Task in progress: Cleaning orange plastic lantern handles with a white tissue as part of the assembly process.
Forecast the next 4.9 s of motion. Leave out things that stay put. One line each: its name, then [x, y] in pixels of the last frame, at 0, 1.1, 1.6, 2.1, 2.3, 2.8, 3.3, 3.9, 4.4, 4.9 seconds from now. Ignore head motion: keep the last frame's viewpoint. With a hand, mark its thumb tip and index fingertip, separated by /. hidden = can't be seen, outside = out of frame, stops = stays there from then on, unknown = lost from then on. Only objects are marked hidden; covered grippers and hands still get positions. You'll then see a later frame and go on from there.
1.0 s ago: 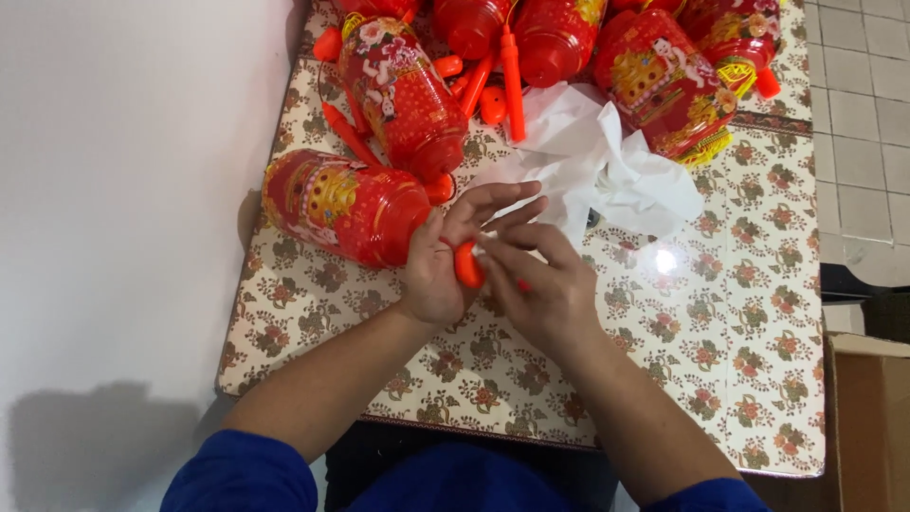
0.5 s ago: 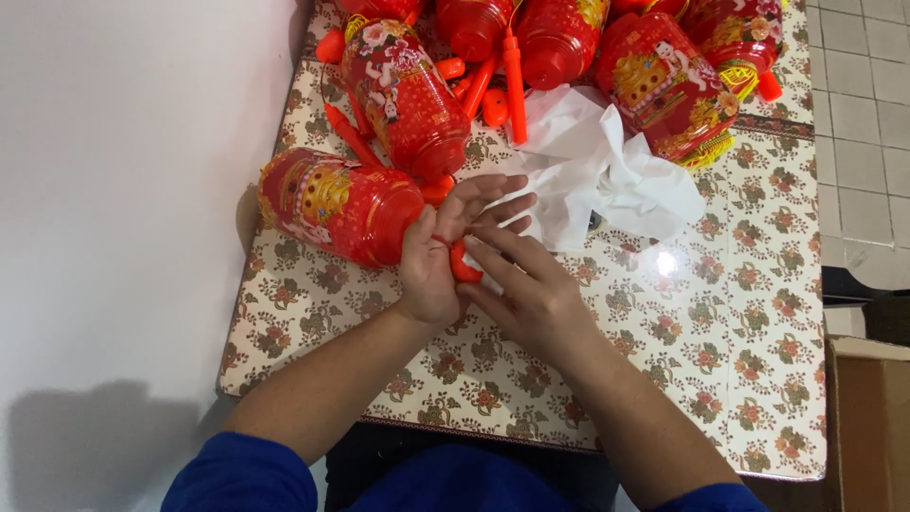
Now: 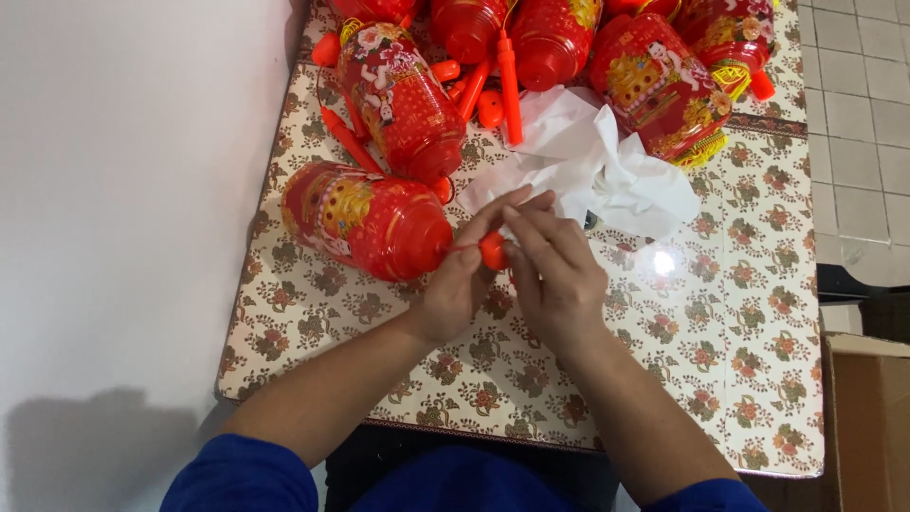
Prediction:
orange plastic lantern handle: [492, 252] hidden [476, 255] [450, 265] [439, 266] [450, 256] [456, 241] [475, 237] [463, 245] [464, 250]
small white tissue wad: [509, 235] [480, 246] [492, 240] [467, 278] [453, 283] [465, 269] [469, 255] [473, 242] [478, 246] [486, 239]
red decorated plastic lantern: [365, 220] [353, 215] [353, 215] [329, 214] [321, 215] [328, 212] stops
left hand: [476, 248]/[530, 188] [447, 230]/[522, 187] [443, 220]/[508, 176] [397, 205]/[485, 168] [380, 201]/[473, 159] [412, 202]/[483, 161] [427, 202]/[489, 171] [420, 206]/[500, 172] [407, 203]/[491, 167] [414, 208]/[504, 183]
right hand: [513, 243]/[506, 211] [482, 257]/[464, 244] [490, 254]/[479, 232] [462, 285]/[450, 252] [450, 293]/[430, 264] [459, 281]/[440, 255] [451, 287]/[439, 250] [464, 282]/[441, 271] [473, 267]/[462, 260] [478, 258]/[492, 240]

